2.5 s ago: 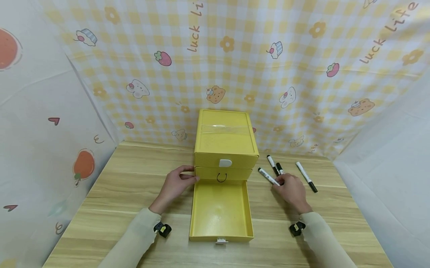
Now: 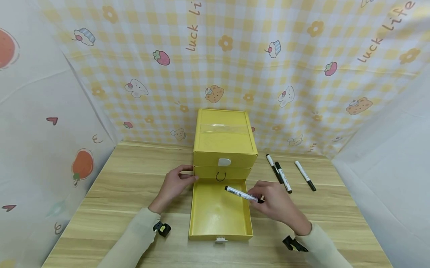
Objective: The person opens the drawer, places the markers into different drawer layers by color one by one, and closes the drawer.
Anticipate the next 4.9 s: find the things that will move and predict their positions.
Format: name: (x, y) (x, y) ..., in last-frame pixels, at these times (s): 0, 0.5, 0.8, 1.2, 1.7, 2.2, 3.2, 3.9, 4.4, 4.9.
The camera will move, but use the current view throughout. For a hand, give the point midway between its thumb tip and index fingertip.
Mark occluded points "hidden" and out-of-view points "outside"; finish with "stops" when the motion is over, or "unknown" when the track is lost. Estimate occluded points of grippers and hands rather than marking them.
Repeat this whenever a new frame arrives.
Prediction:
white marker with black cap and bold lettering: (245, 195) (230, 196) (225, 200) (219, 206) (210, 221) stops
right hand: (247, 200) (231, 202) (225, 204) (220, 211) (214, 222) (219, 207) (279, 175) (285, 178) stops

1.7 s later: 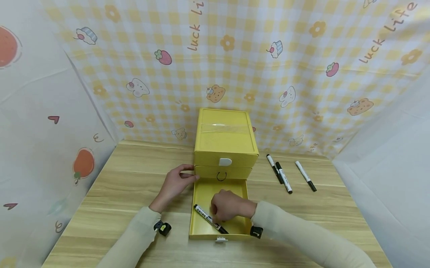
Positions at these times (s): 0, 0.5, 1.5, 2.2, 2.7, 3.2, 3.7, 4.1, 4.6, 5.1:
white marker with black cap and black end: (284, 177) (284, 177) (284, 177) (284, 177) (284, 178) (284, 177) (286, 176) (284, 179) (278, 182) (269, 188)
right hand: (215, 221) (220, 207) (279, 175) (286, 178) (285, 178) (284, 180) (285, 180) (283, 182) (278, 187) (270, 194)

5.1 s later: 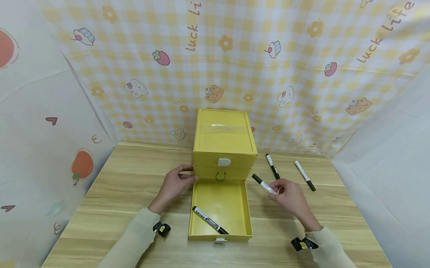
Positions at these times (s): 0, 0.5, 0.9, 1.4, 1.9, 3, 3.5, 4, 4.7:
white marker with black cap and black end: (268, 188) (259, 193) (249, 193) (234, 194) (222, 197) (214, 210) (210, 213) stops
right hand: (270, 194) (263, 199) (252, 199) (237, 201) (223, 203) (217, 212) (216, 210) (233, 198) (269, 170)

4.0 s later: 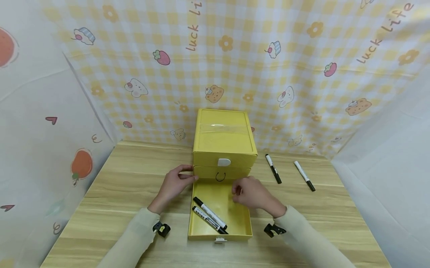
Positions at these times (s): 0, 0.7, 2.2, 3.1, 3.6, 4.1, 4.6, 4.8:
black and white marker: (273, 168) (274, 168) (273, 169) (271, 173) (268, 179) (262, 188) (246, 191) (238, 190)
right hand: (233, 198) (269, 170) (272, 172) (271, 177) (270, 184) (265, 194) (250, 197) (243, 197)

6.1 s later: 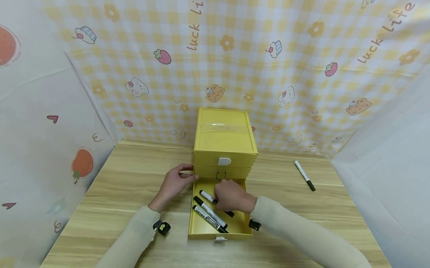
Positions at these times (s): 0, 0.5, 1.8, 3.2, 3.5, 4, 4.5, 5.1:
plain white marker with black cap: (305, 176) (305, 176) (305, 176) (305, 175) (304, 175) (300, 174) (293, 173) (286, 173)
right hand: (219, 206) (216, 208) (253, 179) (303, 176) (303, 175) (299, 174) (291, 173) (283, 174)

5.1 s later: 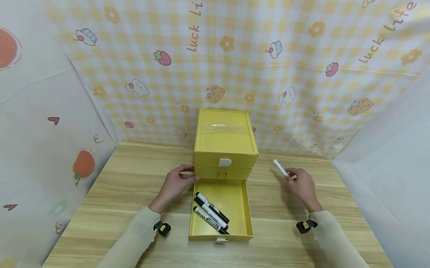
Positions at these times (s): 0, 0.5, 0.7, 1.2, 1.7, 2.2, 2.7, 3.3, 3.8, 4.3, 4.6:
plain white marker with black cap: (287, 174) (281, 176) (280, 177) (276, 182) (270, 189) (249, 192) (230, 192) (222, 199) (219, 202) stops
right hand: (284, 174) (279, 176) (278, 177) (274, 182) (268, 191) (248, 194) (228, 194) (219, 203) stops

